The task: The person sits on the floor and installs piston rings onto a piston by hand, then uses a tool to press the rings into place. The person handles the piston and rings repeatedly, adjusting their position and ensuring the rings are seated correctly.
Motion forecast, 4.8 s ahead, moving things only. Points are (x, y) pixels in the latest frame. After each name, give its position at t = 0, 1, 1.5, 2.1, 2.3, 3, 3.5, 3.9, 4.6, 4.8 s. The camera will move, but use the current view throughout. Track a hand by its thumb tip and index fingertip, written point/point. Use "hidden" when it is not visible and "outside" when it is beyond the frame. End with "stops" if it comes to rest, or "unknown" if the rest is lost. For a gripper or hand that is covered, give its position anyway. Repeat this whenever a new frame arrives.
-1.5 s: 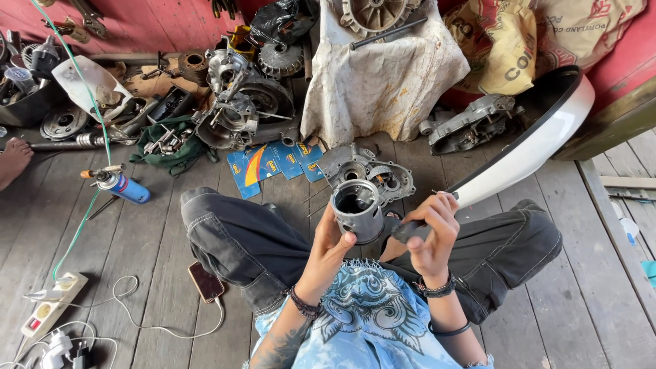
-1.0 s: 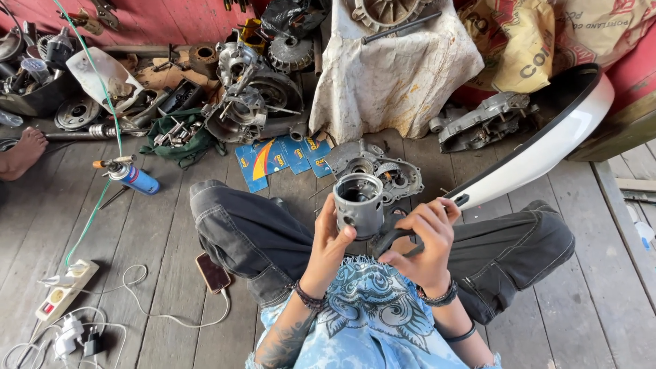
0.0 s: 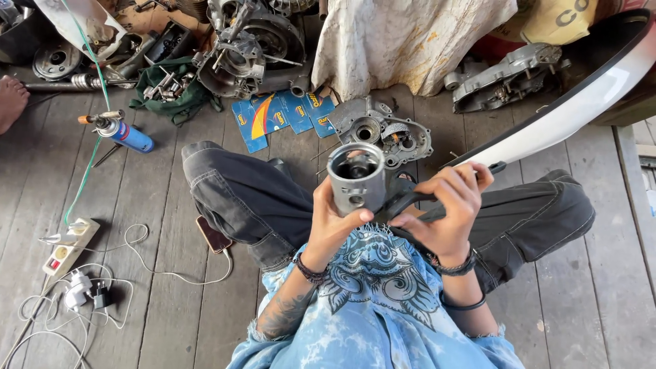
silver metal piston: (358, 179) (363, 177) (363, 175) (367, 178) (370, 182) (368, 187) stops
left hand: (379, 216)/(366, 173) (352, 202)/(346, 154) (361, 200)/(348, 154) (369, 205)/(359, 160) (381, 217)/(359, 160) (360, 210)/(356, 154) (379, 223)/(347, 165) (368, 218)/(354, 163) (361, 204)/(359, 158) (365, 211)/(362, 158)
right hand: (384, 226)/(414, 196) (366, 239)/(400, 207) (378, 225)/(412, 195) (376, 237)/(407, 200) (386, 227)/(419, 194) (383, 236)/(414, 199) (375, 243)/(406, 207) (381, 241)/(410, 202) (382, 233)/(413, 197) (371, 246)/(404, 211)

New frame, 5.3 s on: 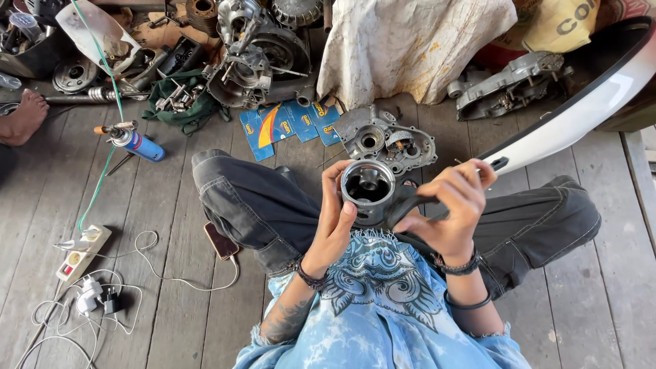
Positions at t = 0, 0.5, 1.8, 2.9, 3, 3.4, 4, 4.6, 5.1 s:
dark flat file tool: (443, 193) (436, 197) (431, 200) (436, 197) (432, 199) (436, 194) (438, 197) (443, 190) (428, 200)
left hand: (347, 199)/(351, 164) (364, 208)/(348, 162) (372, 208)/(353, 160) (358, 209)/(360, 157) (360, 210)/(358, 157) (357, 213)/(359, 158) (362, 216)/(363, 161) (361, 214)/(366, 158) (368, 212)/(365, 159)
right hand: (386, 231)/(415, 199) (376, 235)/(409, 207) (371, 237)/(404, 209) (379, 240)/(409, 206) (373, 246)/(406, 212) (378, 245)/(409, 207) (377, 248)/(409, 211) (389, 235)/(418, 198) (420, 198)/(420, 189)

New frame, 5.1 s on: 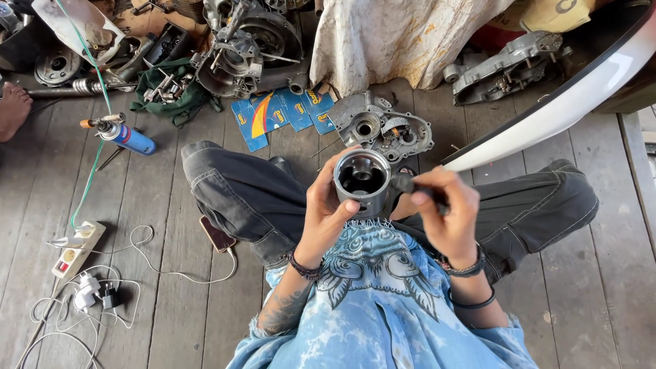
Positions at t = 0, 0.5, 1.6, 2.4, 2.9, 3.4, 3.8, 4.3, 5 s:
silver metal piston: (362, 182) (355, 186) (363, 187) (351, 183) (344, 184) (352, 177) (347, 181) (349, 181) (358, 191)
dark flat file tool: (422, 191) (415, 193) (430, 191) (408, 210) (406, 208) (395, 208) (397, 219) (400, 199) (414, 201)
left hand: (361, 205)/(357, 150) (363, 210)/(343, 155) (366, 208)/(351, 155) (349, 203)/(333, 150) (342, 201)/(339, 152) (339, 184)/(345, 147) (336, 188)/(344, 149) (338, 186)/(346, 148) (352, 198)/(359, 155)
right hand: (414, 189)/(414, 180) (402, 193)/(406, 187) (395, 206)/(403, 197) (384, 215)/(386, 204) (391, 200)/(393, 196) (382, 202)/(386, 194) (376, 211)/(379, 209) (389, 196)/(391, 188) (400, 194)/(402, 191)

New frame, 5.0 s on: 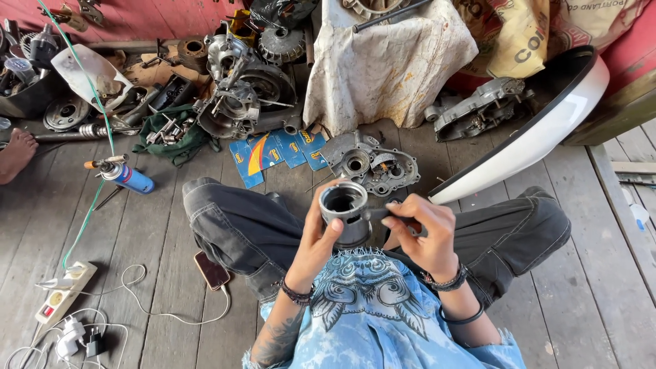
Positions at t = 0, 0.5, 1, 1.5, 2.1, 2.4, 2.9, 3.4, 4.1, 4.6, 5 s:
silver metal piston: (345, 212) (339, 209) (335, 201) (339, 206) (339, 214) (335, 212) (336, 214) (336, 213) (340, 215) (340, 217) (351, 220)
dark flat file tool: (396, 219) (389, 228) (383, 222) (396, 207) (398, 211) (395, 212) (396, 210) (398, 207) (397, 220) (396, 216) (398, 222)
left hand: (340, 219)/(345, 180) (338, 217)/(336, 178) (317, 204)/(328, 170) (334, 217)/(337, 174) (323, 230)/(336, 178) (322, 232)/(330, 176) (323, 234)/(333, 178) (328, 237)/(332, 177) (330, 240)/(335, 180) (330, 240)/(337, 180) (346, 245)/(347, 183)
right hand: (383, 213)/(384, 211) (376, 224)/(375, 221) (372, 222)/(375, 215) (373, 222)/(375, 213) (372, 232)/(377, 220) (368, 232)/(372, 221) (371, 230)/(374, 218) (375, 222)/(381, 212) (379, 219)/(387, 215) (382, 217)/(386, 216) (390, 218)/(392, 214)

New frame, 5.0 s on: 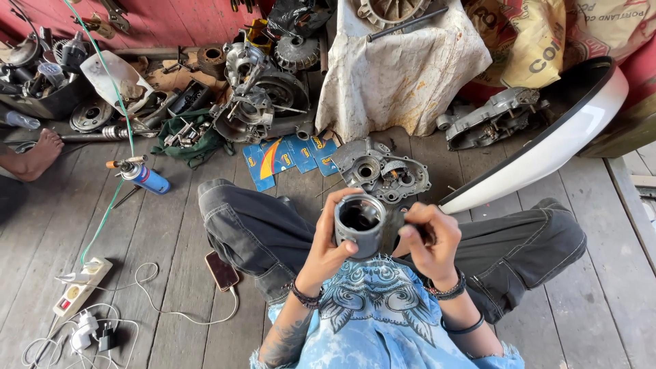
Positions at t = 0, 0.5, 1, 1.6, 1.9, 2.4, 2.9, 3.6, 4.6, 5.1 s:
dark flat file tool: (408, 230) (409, 228) (406, 227) (402, 230) (406, 224) (417, 211) (430, 194) (407, 217) (401, 200) (386, 233)
left hand: (355, 249)/(358, 189) (361, 238)/(361, 185) (350, 226)/(354, 181) (351, 227)/(353, 181) (344, 225)/(354, 181) (353, 229)/(361, 188) (362, 228)/(363, 186) (371, 227)/(353, 192) (351, 217)/(363, 198) (335, 210)/(352, 186)
right hand: (400, 225)/(402, 221) (397, 222)/(399, 219) (389, 223)/(394, 221) (384, 226)/(390, 224) (387, 220)/(394, 215) (393, 224)/(395, 214) (432, 198)/(424, 199) (369, 247)/(374, 202) (390, 259)/(383, 176) (378, 232)/(380, 227)

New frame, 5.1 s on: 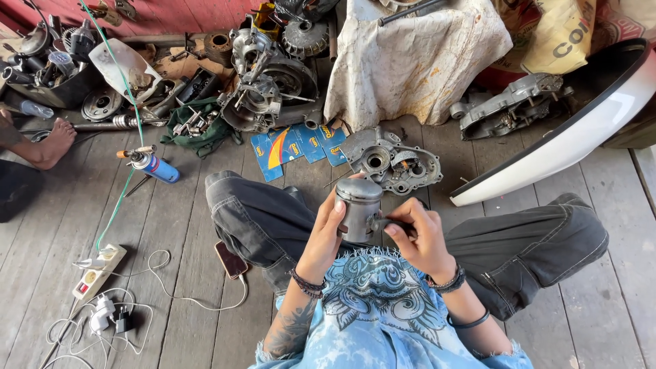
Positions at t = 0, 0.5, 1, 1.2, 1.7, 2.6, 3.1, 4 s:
dark flat file tool: (395, 224) (405, 220) (393, 227) (398, 221) (408, 216) (420, 208) (406, 216) (418, 217)
left hand: (342, 202)/(360, 176) (341, 203)/(360, 179) (335, 200)/(351, 170) (336, 198)/(348, 166) (346, 205)/(354, 169) (351, 220)/(355, 176) (357, 216)/(360, 175) (355, 216)/(361, 176)
right hand: (386, 224)/(388, 218) (396, 216)/(400, 213) (385, 225)/(392, 222) (388, 217)/(395, 216) (401, 209)/(409, 204) (395, 218)/(408, 205) (379, 232)/(395, 217) (395, 226)/(408, 210)

